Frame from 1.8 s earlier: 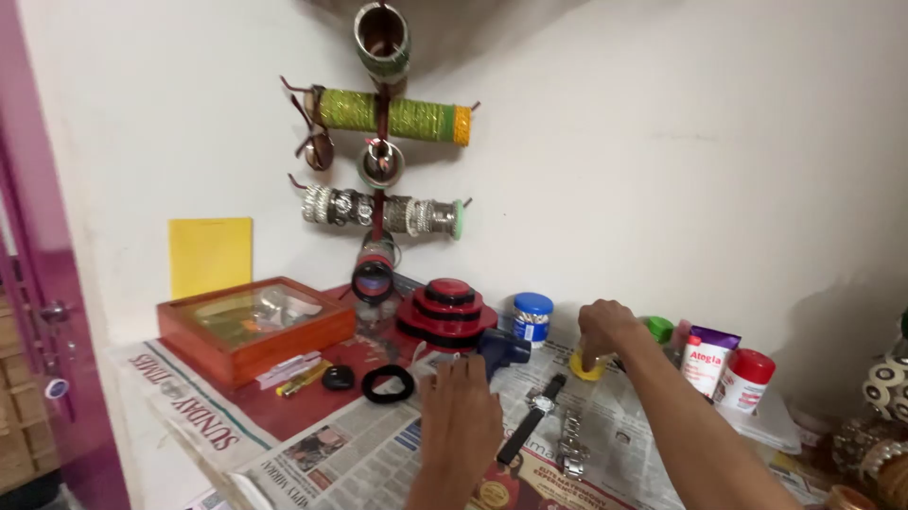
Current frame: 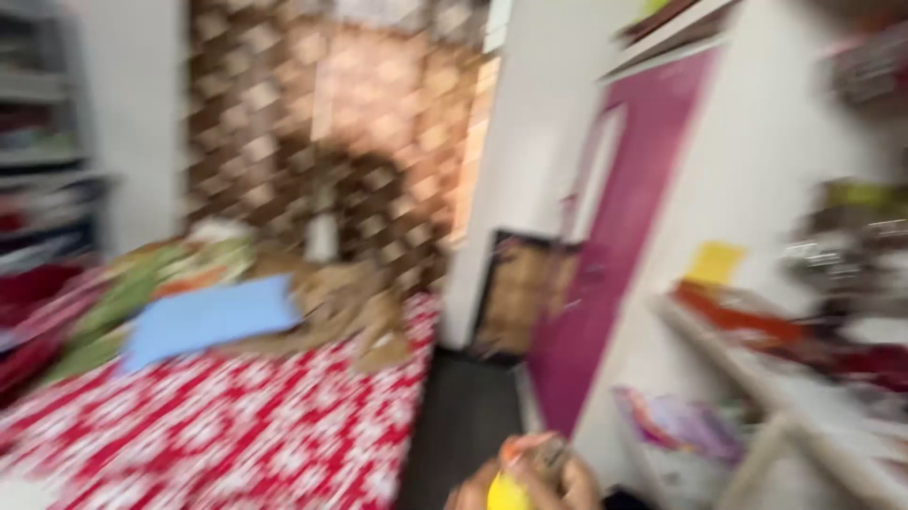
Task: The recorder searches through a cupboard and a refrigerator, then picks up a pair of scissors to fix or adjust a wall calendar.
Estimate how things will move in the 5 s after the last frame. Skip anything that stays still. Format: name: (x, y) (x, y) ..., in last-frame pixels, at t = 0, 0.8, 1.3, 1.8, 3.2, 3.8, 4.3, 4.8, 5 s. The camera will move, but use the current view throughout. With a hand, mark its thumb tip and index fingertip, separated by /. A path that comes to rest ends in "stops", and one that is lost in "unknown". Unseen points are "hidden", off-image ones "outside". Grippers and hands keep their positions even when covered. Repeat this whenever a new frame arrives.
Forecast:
yellow container with clear conical cap: (511, 484) hidden hidden outside outside outside outside outside outside
left hand: (502, 484)/(478, 491) outside unknown

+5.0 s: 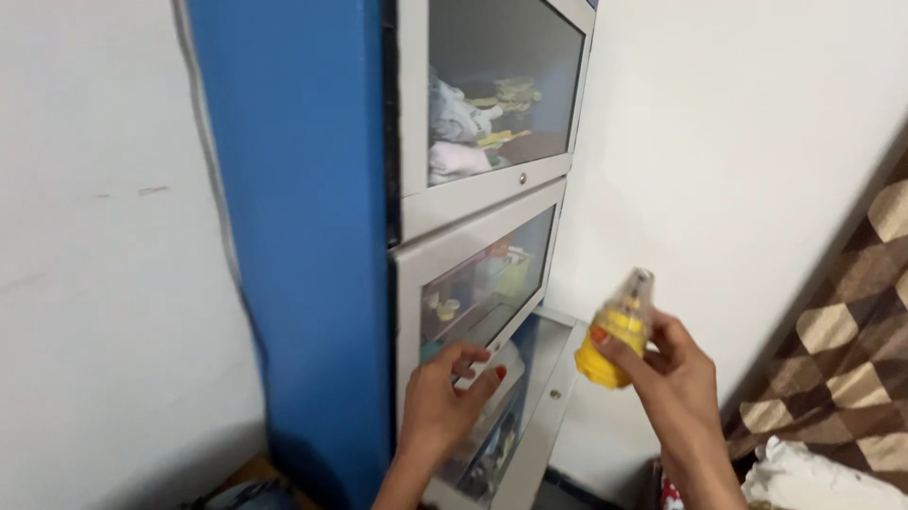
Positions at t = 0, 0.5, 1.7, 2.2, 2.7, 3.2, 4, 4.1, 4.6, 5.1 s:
yellow container with clear conical cap: (616, 333) (636, 319) (534, 342) (556, 351) (709, 296) (690, 224) (604, 268) (594, 281) (521, 265) (477, 267)
white-framed glass cupboard door: (482, 290) (482, 290) (482, 290) (525, 288) (651, 256) (605, 241) (486, 238) (507, 215) stops
left hand: (498, 371)/(484, 357) (534, 339)/(501, 322) (539, 323)/(520, 311) (573, 362)/(550, 313) (656, 326)/(642, 306) (642, 256)/(648, 230) (555, 266)/(572, 240) (571, 293)/(582, 271) (491, 313)/(484, 292) (493, 302)/(480, 283)
right hand: (608, 338)/(626, 314) (633, 309)/(631, 306) (530, 336)/(523, 333) (558, 346)/(545, 340) (713, 291)/(695, 283) (696, 219)/(678, 208) (606, 264)/(591, 254) (592, 276)/(580, 267) (516, 271)/(518, 256) (481, 278)/(480, 253)

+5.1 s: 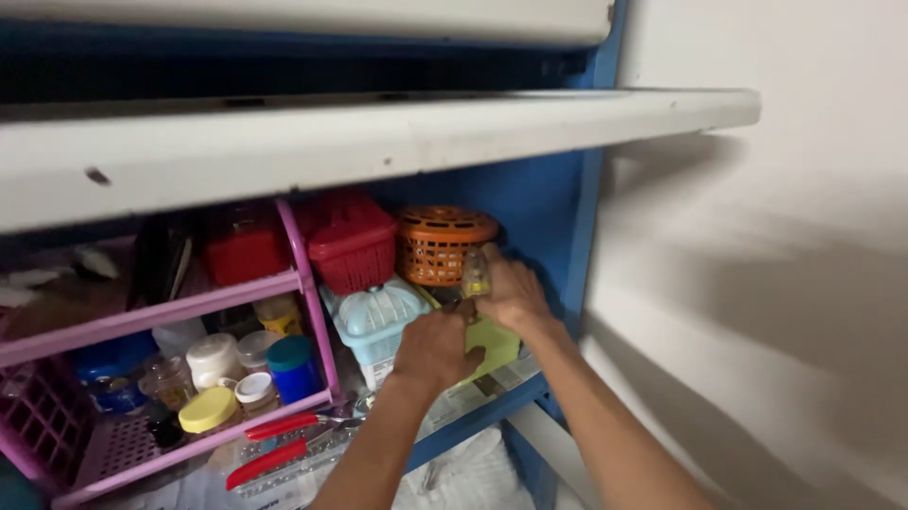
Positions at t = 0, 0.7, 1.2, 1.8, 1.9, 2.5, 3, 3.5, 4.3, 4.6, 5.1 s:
yellow container with clear conical cap: (475, 278) (509, 246) (509, 250) (495, 284) (496, 285) hidden hidden hidden hidden hidden hidden
white-framed glass cupboard door: (241, 127) (241, 127) (241, 127) (241, 127) (241, 127) (241, 127) (241, 127) (146, 213) outside hidden outside
left hand: (478, 355)/(466, 310) (483, 294)/(483, 293) (472, 316)/(479, 307) (458, 316)/(465, 315) (458, 314)/(466, 313) (466, 311)/(470, 308) (493, 331)/(486, 297) (215, 290)/(337, 272) outside/(224, 372) unknown
right hand: (478, 299)/(488, 251) (494, 258)/(531, 213) (497, 259)/(528, 204) (505, 294)/(501, 265) (509, 290)/(501, 266) (496, 288)/(499, 285) (528, 308)/(522, 307) (537, 238)/(485, 260) (663, 299)/(616, 310) outside/(808, 380) outside

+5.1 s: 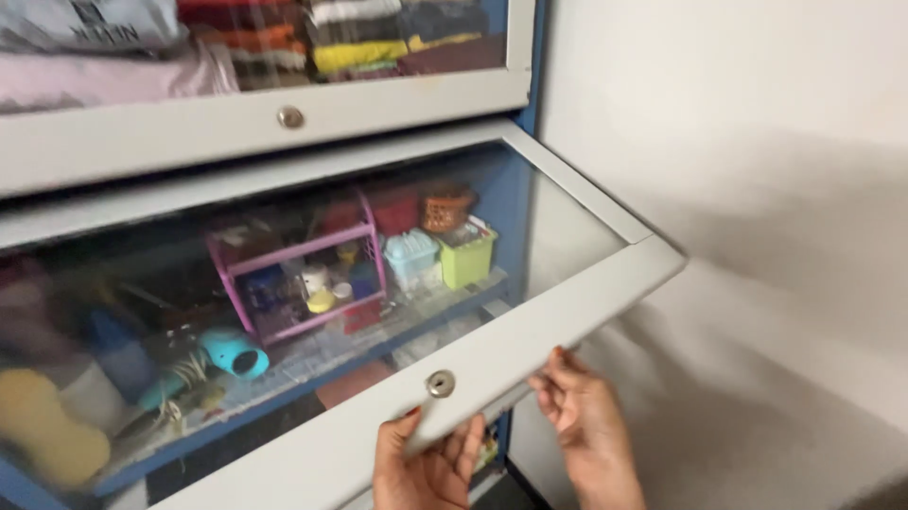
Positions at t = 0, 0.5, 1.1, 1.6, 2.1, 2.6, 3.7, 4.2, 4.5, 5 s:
white-framed glass cupboard door: (340, 283) (317, 307) (334, 288) (334, 288) (334, 288) (334, 288) (334, 288) (334, 288) (334, 288) hidden
white-framed glass cupboard door: (510, 333) (510, 333) (510, 333) (369, 443) (395, 476) (381, 478) (386, 461) (429, 430) (473, 370) hidden
left hand: (409, 414)/(424, 390) (366, 430)/(379, 416) (400, 468)/(388, 447) outside/(394, 454) outside outside/(419, 503) outside/(383, 491) unknown
right hand: (557, 355)/(548, 349) (467, 389)/(462, 383) (449, 385)/(448, 384) (432, 446)/(443, 443) (480, 506)/(480, 506) outside (421, 497)/(418, 507) (490, 377)/(480, 389) (570, 361)/(557, 359) outside

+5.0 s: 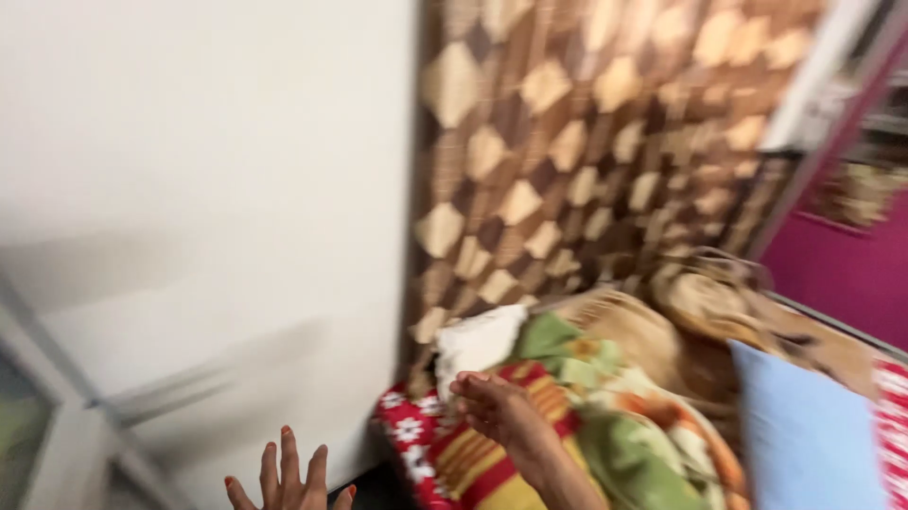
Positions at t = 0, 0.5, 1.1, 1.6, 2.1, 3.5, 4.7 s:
left hand: (346, 495)/(316, 458) outside outside outside unknown
right hand: (475, 383)/(462, 385) outside outside unknown

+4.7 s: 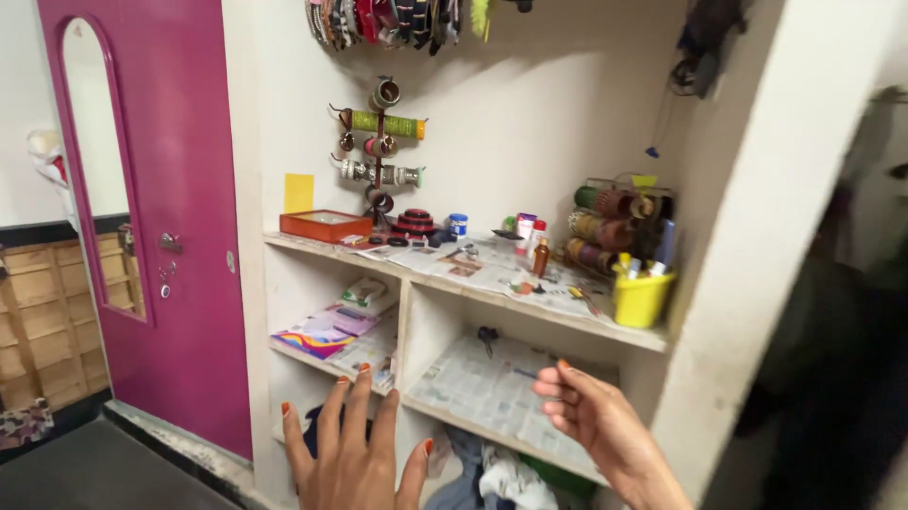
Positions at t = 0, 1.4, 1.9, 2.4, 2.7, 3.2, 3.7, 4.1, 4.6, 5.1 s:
brown medicine bottle: (541, 256) (541, 256) (541, 256) (541, 256) (541, 256) (541, 256) (541, 256) (534, 265) (494, 236) (373, 326)
left hand: (419, 448)/(388, 386) (491, 265)/(490, 267) (482, 247)/(491, 263) (486, 261)/(491, 275) (493, 259)/(494, 277) (489, 260)/(491, 278) (487, 262)/(487, 280) (488, 256)/(488, 275) (419, 260)/(425, 269) (332, 347)/(336, 343)
right hand: (566, 367)/(543, 380) (498, 278)/(499, 261) (511, 263)/(512, 257) (515, 243)/(517, 234) (553, 245)/(555, 242) (550, 263)/(553, 255) (568, 250)/(572, 246) (550, 259)/(559, 260) (509, 241)/(522, 242) (386, 332)/(390, 328)

